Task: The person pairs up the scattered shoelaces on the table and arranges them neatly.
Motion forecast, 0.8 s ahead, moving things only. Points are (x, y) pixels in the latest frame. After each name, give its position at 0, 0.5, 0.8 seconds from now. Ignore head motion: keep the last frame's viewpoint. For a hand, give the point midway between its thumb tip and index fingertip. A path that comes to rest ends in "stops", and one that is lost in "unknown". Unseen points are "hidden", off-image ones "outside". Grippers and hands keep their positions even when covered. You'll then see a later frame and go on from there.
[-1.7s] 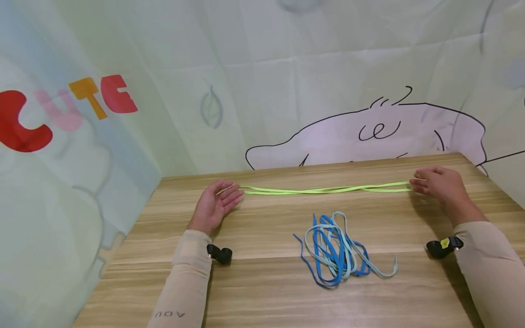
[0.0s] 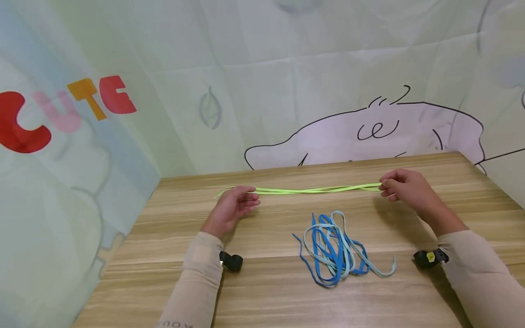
left hand: (244, 189) (251, 192) (255, 192)
right hand: (369, 181) (358, 186) (353, 190)

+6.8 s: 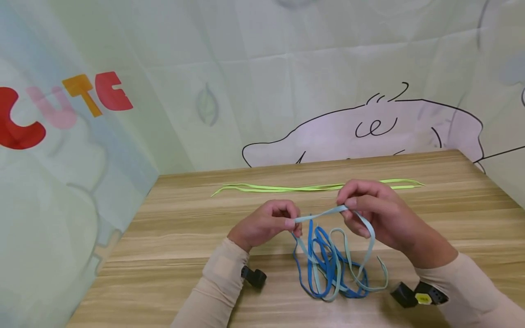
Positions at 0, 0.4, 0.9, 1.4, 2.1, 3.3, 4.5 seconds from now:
light blue shoelace: (331, 210) (335, 202) (335, 193) (333, 190) (330, 187) (330, 184) (325, 187)
left hand: (284, 223) (278, 213) (267, 196) (266, 194) (265, 192) (257, 190) (255, 192)
right hand: (335, 204) (339, 195) (337, 187) (336, 188) (338, 184) (341, 177) (344, 176)

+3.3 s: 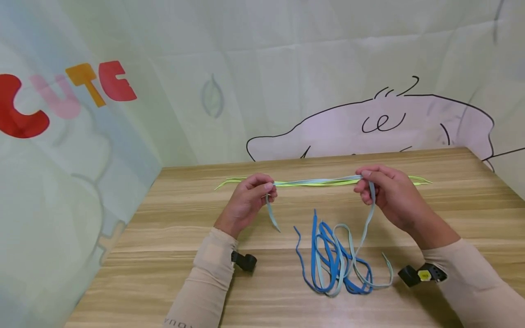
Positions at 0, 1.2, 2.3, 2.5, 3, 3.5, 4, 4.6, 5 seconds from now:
light blue shoelace: (336, 179) (330, 183) (328, 176) stops
left hand: (262, 184) (259, 187) (252, 183) stops
right hand: (347, 173) (351, 172) (365, 166) (367, 165) (370, 164) (374, 160) (379, 159) (384, 159) (388, 160)

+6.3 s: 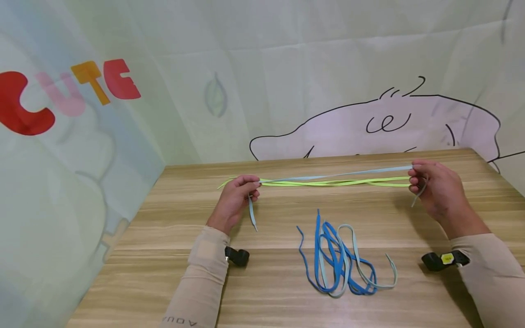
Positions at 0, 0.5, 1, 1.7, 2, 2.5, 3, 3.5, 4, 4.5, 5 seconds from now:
light blue shoelace: (332, 175) (333, 177) (333, 178) (332, 178) (331, 180) (330, 186) (327, 193) (325, 196) (324, 201) stops
left hand: (250, 182) (250, 183) (249, 183) (243, 182) (241, 181) (237, 180) (234, 181) (231, 184) (228, 186) (225, 186) (222, 187)
right hand: (400, 163) (401, 163) (404, 163) (405, 163) (406, 164) (404, 165) (398, 170) (395, 176) (396, 181) (396, 185) (401, 187)

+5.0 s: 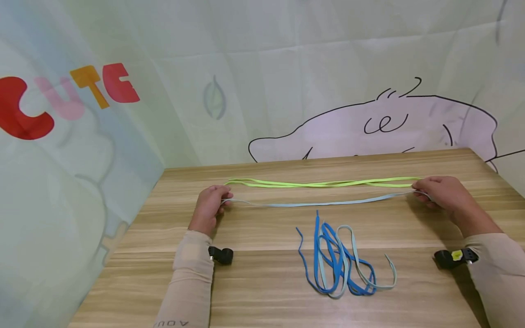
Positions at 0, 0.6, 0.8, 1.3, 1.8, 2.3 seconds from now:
left hand: (221, 189) (217, 188) (216, 186) (214, 183) (222, 182) (237, 185)

